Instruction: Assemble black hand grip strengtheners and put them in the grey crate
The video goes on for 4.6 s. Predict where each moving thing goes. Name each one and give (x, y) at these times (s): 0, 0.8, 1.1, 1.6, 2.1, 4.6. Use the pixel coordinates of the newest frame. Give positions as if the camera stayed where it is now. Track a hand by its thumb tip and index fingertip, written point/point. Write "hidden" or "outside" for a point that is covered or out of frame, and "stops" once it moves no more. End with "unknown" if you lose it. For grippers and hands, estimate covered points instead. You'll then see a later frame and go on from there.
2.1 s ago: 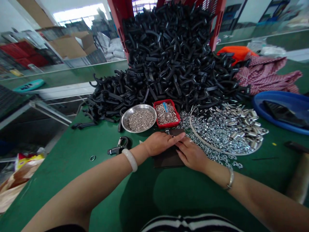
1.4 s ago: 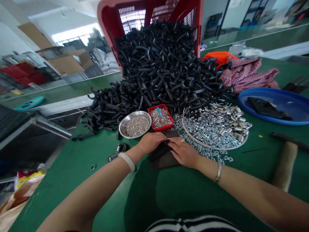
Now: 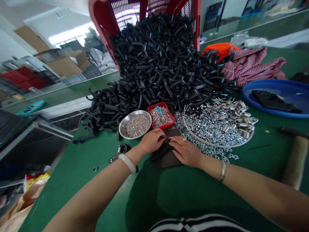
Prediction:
black hand grip strengthener: (163, 148) (164, 145) (167, 144) (167, 144) (168, 144) (124, 151)
wooden-handled hammer: (295, 160) (295, 160) (295, 160) (237, 151) (198, 146) (290, 169)
left hand: (164, 139)/(165, 139) (162, 143)/(166, 137) (166, 154)/(167, 143) (163, 154)/(167, 142) (163, 154)/(167, 142) (130, 158)/(121, 146)
right hand: (175, 150)/(168, 144) (193, 149)/(186, 139) unknown

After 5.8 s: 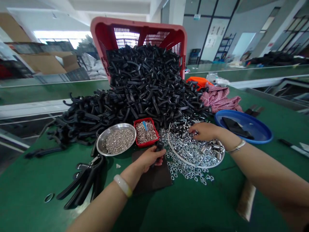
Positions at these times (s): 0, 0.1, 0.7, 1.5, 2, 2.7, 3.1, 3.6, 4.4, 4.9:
black plastic grip handle: (157, 150) (158, 149) (167, 146) (167, 140) (159, 147) (164, 159) (163, 156) (164, 167) (157, 173) (152, 161)
small metal spring: hidden hidden (202, 144) (192, 142) (181, 143) (179, 147) (173, 149) (162, 151) hidden hidden
left hand: (167, 150)/(162, 153) (169, 149)/(163, 151) (176, 148)/(175, 147) (180, 141)/(179, 140) (172, 144)/(170, 144) (173, 150)/(173, 151) (176, 155)/(173, 155) (172, 161)/(169, 161) (166, 159)/(168, 162) (153, 147)/(160, 154)
right hand: (195, 135)/(190, 133) (197, 139)/(191, 133) (204, 146)/(201, 145) (193, 142)/(191, 141) (181, 141)/(180, 140) (180, 147)/(179, 147) (177, 146)/(174, 143) (166, 150)/(162, 148) (171, 142)/(171, 144) (174, 129)/(174, 128)

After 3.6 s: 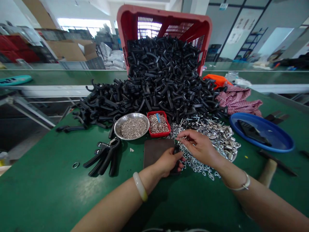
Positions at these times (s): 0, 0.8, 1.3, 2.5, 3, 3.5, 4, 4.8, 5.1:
black plastic grip handle: (176, 157) (171, 160) (165, 150) (168, 150) (167, 150) (154, 149) (160, 150) (164, 150) (165, 150)
left hand: (184, 152)/(181, 153) (180, 149)/(181, 152) (166, 137)/(172, 145) (169, 136)/(171, 141) (169, 136)/(173, 140) (152, 137)/(157, 141) (159, 139)/(164, 143) (168, 135)/(168, 138) (166, 135)/(168, 140)
right hand: (182, 140)/(178, 138) (185, 136)/(184, 137) (186, 124)/(186, 124) (172, 138)/(169, 134) (174, 138)/(172, 136) (166, 139)/(165, 140) (168, 137)/(166, 136) (184, 122)/(182, 121) (192, 116)/(196, 116)

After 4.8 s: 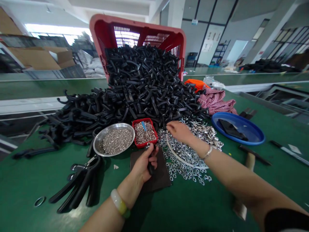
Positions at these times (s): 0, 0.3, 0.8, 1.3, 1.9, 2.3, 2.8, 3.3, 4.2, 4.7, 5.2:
black plastic grip handle: (151, 162) (152, 163) (152, 164) (152, 162) (147, 165) (139, 166) (146, 160) (147, 158) (147, 158) (149, 161) (136, 165)
black plastic grip handle: hidden (180, 119) (177, 121) (179, 117) (158, 154) (146, 167) (158, 155) (157, 151) (156, 157) (156, 162) (146, 165)
small metal spring: hidden hidden hidden (151, 145) (144, 145) (141, 148) (146, 146) (148, 146) hidden hidden hidden
left hand: (153, 145)/(155, 148) (151, 145)/(155, 150) (152, 145)/(155, 151) (151, 144)/(155, 150) (141, 146)/(150, 154) (141, 164)/(148, 162) (154, 153)/(151, 155) (153, 150)/(151, 156) (157, 157)/(152, 157) (158, 164)/(148, 157) (143, 172)/(134, 164)
right hand: (169, 129)/(168, 127) (177, 121)/(182, 120) (177, 124)/(181, 123) (175, 122)/(173, 115) (155, 156)/(152, 148) (149, 175)/(143, 164) (157, 147)/(161, 168) (155, 151)/(157, 155) (157, 150)/(158, 170) (157, 150)/(160, 171) (148, 165)/(144, 162)

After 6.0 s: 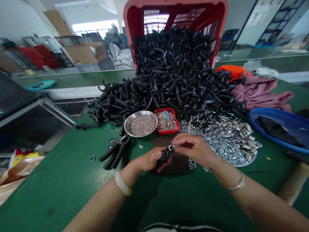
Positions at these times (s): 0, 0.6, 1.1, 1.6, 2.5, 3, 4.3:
black plastic grip handle: (162, 158) (166, 150) (167, 148) (163, 146) (169, 139) (169, 145) (167, 146)
black plastic grip handle: (166, 157) (171, 150) (173, 150) (174, 151) (180, 143) (176, 147) (173, 150)
small metal spring: (174, 148) (178, 147) (179, 144) (180, 145) (180, 139) hidden (180, 148)
left hand: (162, 151)/(170, 163) (176, 154)/(173, 154) (176, 157)/(170, 140) (166, 123)/(164, 122) (173, 143)/(172, 134) (179, 149)/(169, 137) (175, 159)/(169, 141)
right hand: (175, 148)/(173, 145) (187, 149)/(177, 149) (187, 148)/(181, 145) (245, 169)/(241, 160) (180, 145)/(178, 148) (178, 141)/(179, 154) (171, 121)/(172, 122)

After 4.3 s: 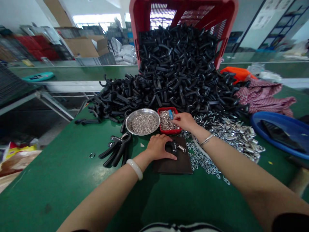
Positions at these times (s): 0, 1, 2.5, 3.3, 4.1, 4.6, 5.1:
wooden-handled hammer: (300, 182) (300, 182) (296, 193) (200, 160) hidden hidden hidden
black plastic grip handle: (168, 146) (169, 147) (169, 146) (169, 146) (175, 143) (173, 149) (172, 148)
black plastic grip handle: (174, 150) (175, 150) (175, 149) (174, 149) (182, 143) stops
left hand: (177, 160)/(171, 141) (177, 160)/(171, 141) (178, 158)/(171, 141) (177, 158)/(171, 141) (189, 154)/(174, 135) (130, 116)/(128, 119) (120, 104)/(117, 104)
right hand: (174, 120)/(174, 121) (175, 141)/(174, 142) (279, 208)/(273, 189) (220, 186)/(211, 164) unknown

